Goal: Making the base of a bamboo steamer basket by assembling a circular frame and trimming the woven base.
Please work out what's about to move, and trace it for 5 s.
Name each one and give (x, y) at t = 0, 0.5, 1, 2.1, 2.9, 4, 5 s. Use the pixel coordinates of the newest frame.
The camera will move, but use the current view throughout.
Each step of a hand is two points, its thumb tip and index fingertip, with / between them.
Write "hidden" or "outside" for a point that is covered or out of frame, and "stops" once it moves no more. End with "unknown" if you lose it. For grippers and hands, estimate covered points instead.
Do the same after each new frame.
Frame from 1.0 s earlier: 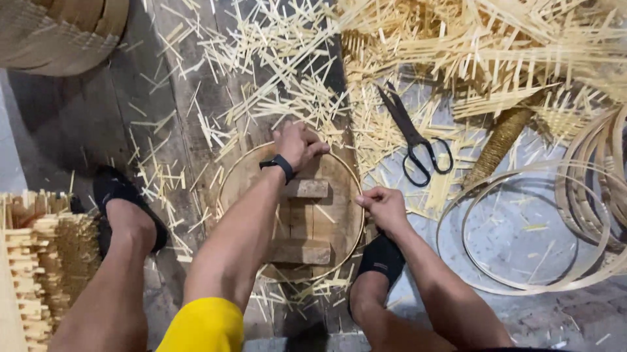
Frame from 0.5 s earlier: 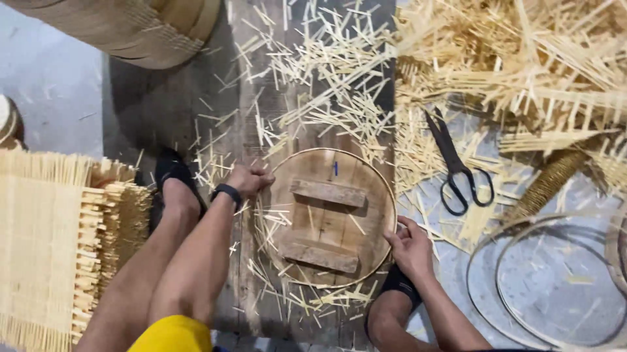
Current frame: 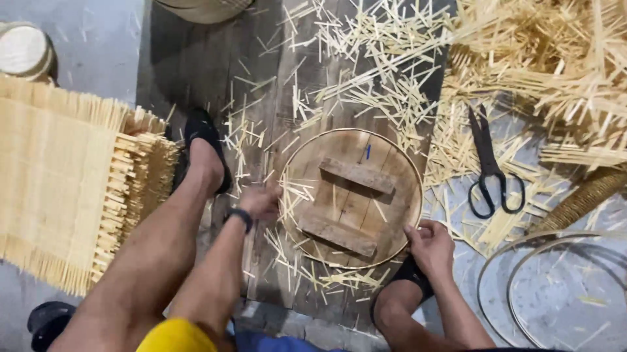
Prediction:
round woven bamboo base with hoop rim: (351, 198) (358, 198) (357, 176) (338, 162) (444, 114) (337, 135) (383, 161)
round wooden mold with two handles: (351, 199) (351, 199) (357, 176) (342, 161) (448, 146) (382, 184) hidden
left hand: (280, 186)/(278, 192) (288, 194)/(288, 196) (321, 228)/(325, 227) (315, 217)/(302, 202) (397, 160)/(382, 119) (241, 133)/(259, 136) (319, 224)/(344, 215)
right hand: (407, 230)/(419, 227) (419, 225)/(427, 220) (407, 223)/(403, 223) (378, 197)/(404, 167) (404, 163)/(400, 156) (438, 223)/(412, 206) (466, 111)/(480, 108)

